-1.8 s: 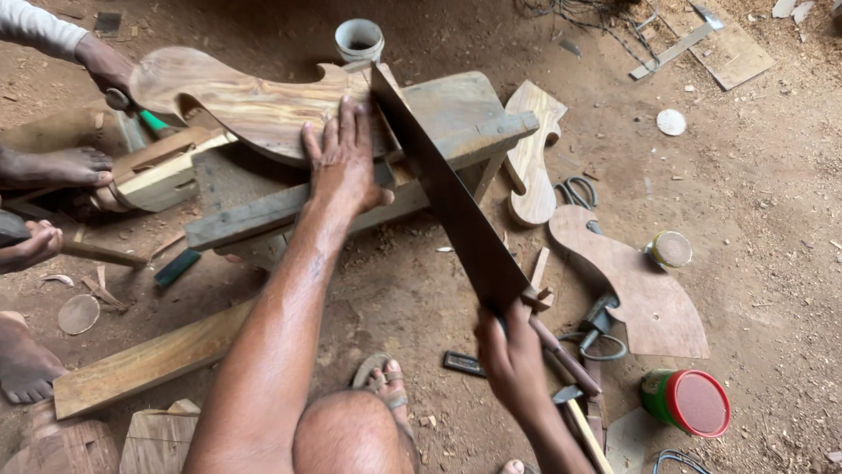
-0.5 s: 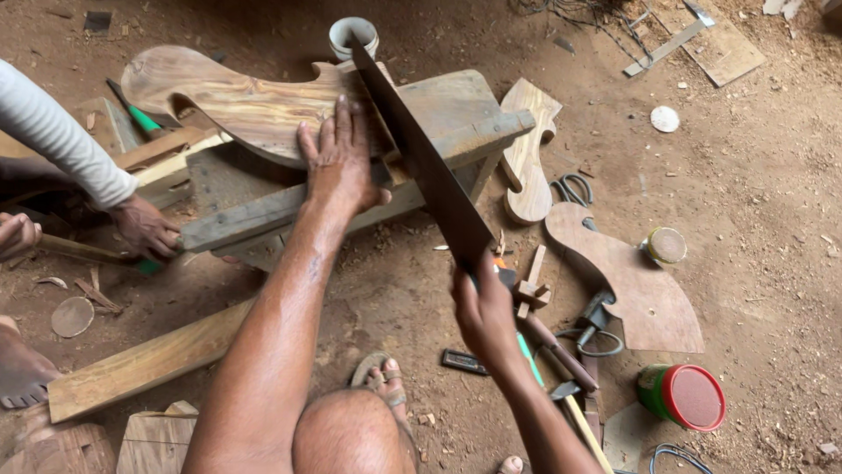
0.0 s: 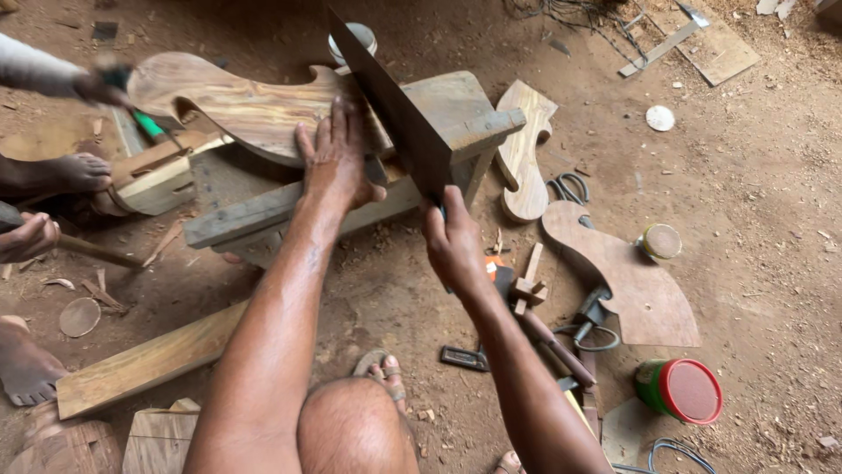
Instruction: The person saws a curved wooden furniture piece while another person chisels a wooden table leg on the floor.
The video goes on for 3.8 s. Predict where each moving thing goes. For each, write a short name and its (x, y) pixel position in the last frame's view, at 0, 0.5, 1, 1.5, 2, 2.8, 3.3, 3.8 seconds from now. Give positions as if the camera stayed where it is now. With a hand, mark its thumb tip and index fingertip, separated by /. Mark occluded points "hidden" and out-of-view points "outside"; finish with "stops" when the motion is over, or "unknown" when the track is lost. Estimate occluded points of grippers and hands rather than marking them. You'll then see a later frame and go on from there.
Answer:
hand saw with dark blade: (408, 132) (481, 254) (414, 112) (412, 117) (444, 191) (409, 123) (413, 142) (459, 219)
right hand: (439, 221)/(440, 211) (506, 351)/(499, 354) (436, 183)/(433, 175) (440, 201)/(438, 190) (471, 273)/(464, 268) (436, 205)/(435, 187) (443, 221)/(442, 210) (481, 299)/(473, 307)

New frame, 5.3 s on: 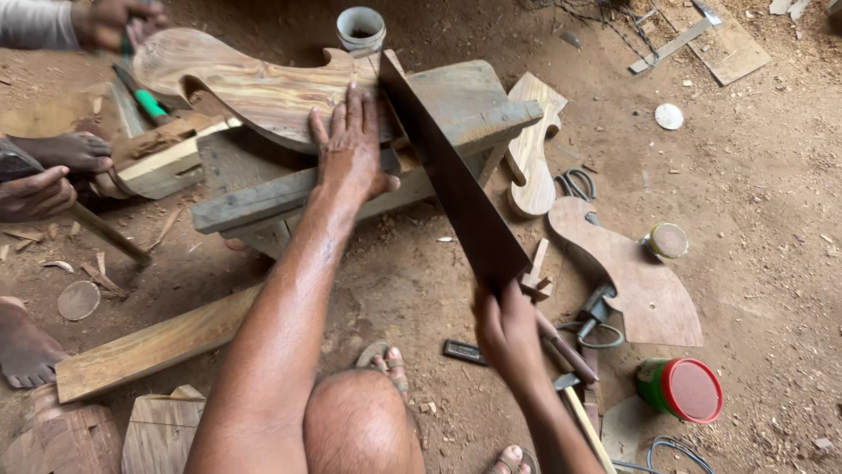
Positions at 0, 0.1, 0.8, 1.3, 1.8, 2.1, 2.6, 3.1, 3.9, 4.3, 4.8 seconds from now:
hand saw with dark blade: (460, 198) (432, 144) (424, 130) (435, 144) (471, 205) (459, 184) (431, 130) (435, 136) (447, 171) (433, 136) (480, 222)
right hand: (487, 285)/(478, 293) (459, 220)/(458, 209) (453, 215)/(450, 205) (461, 223)/(462, 213) (493, 285)/(488, 288) (484, 267)/(479, 274) (461, 217)/(457, 211) (461, 214)/(463, 201) (472, 238)/(467, 226) (462, 219)/(462, 211) (499, 302)/(490, 304)

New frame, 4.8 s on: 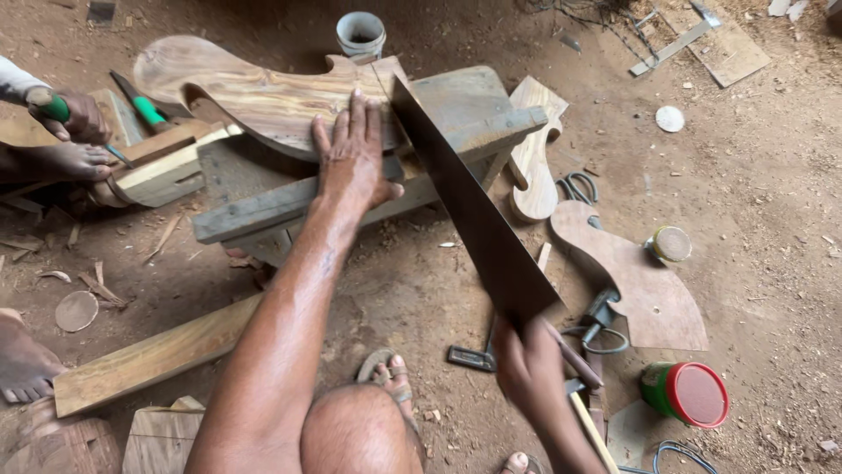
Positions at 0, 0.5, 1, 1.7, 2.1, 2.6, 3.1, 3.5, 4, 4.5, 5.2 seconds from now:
hand saw with dark blade: (479, 230) (497, 274) (478, 263) (430, 131) (469, 199) (494, 262) (483, 252) (420, 123) (511, 268) (468, 219) (429, 141)
right hand: (499, 311)/(490, 312) (516, 363)/(509, 365) (501, 358)/(495, 356) (460, 223)/(461, 202) (491, 282)/(479, 278) (513, 346)/(501, 346) (513, 337)/(501, 340) (452, 212)/(451, 196) (538, 368)/(527, 373) (495, 309)/(487, 311) (463, 232)/(462, 220)

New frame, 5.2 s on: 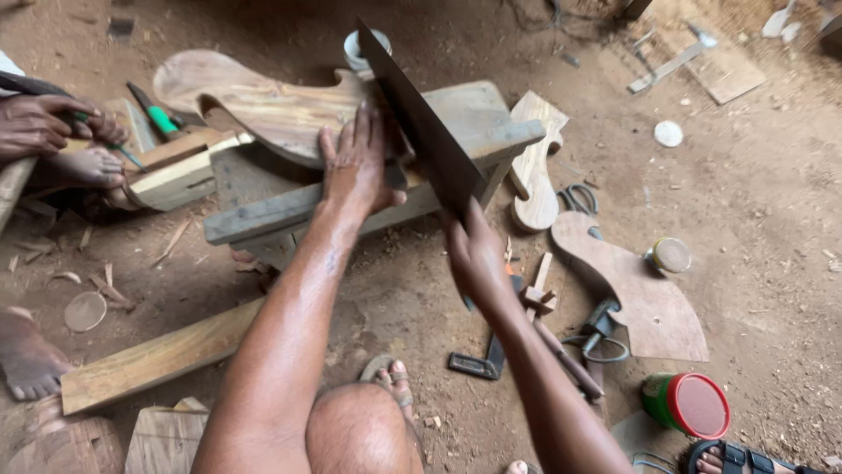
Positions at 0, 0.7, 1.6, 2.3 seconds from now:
hand saw with dark blade: (432, 145) (426, 123) (496, 276) (463, 185)
right hand: (464, 233)/(464, 222) (455, 210)/(452, 195) (514, 352)/(505, 368) (490, 259)/(482, 258)

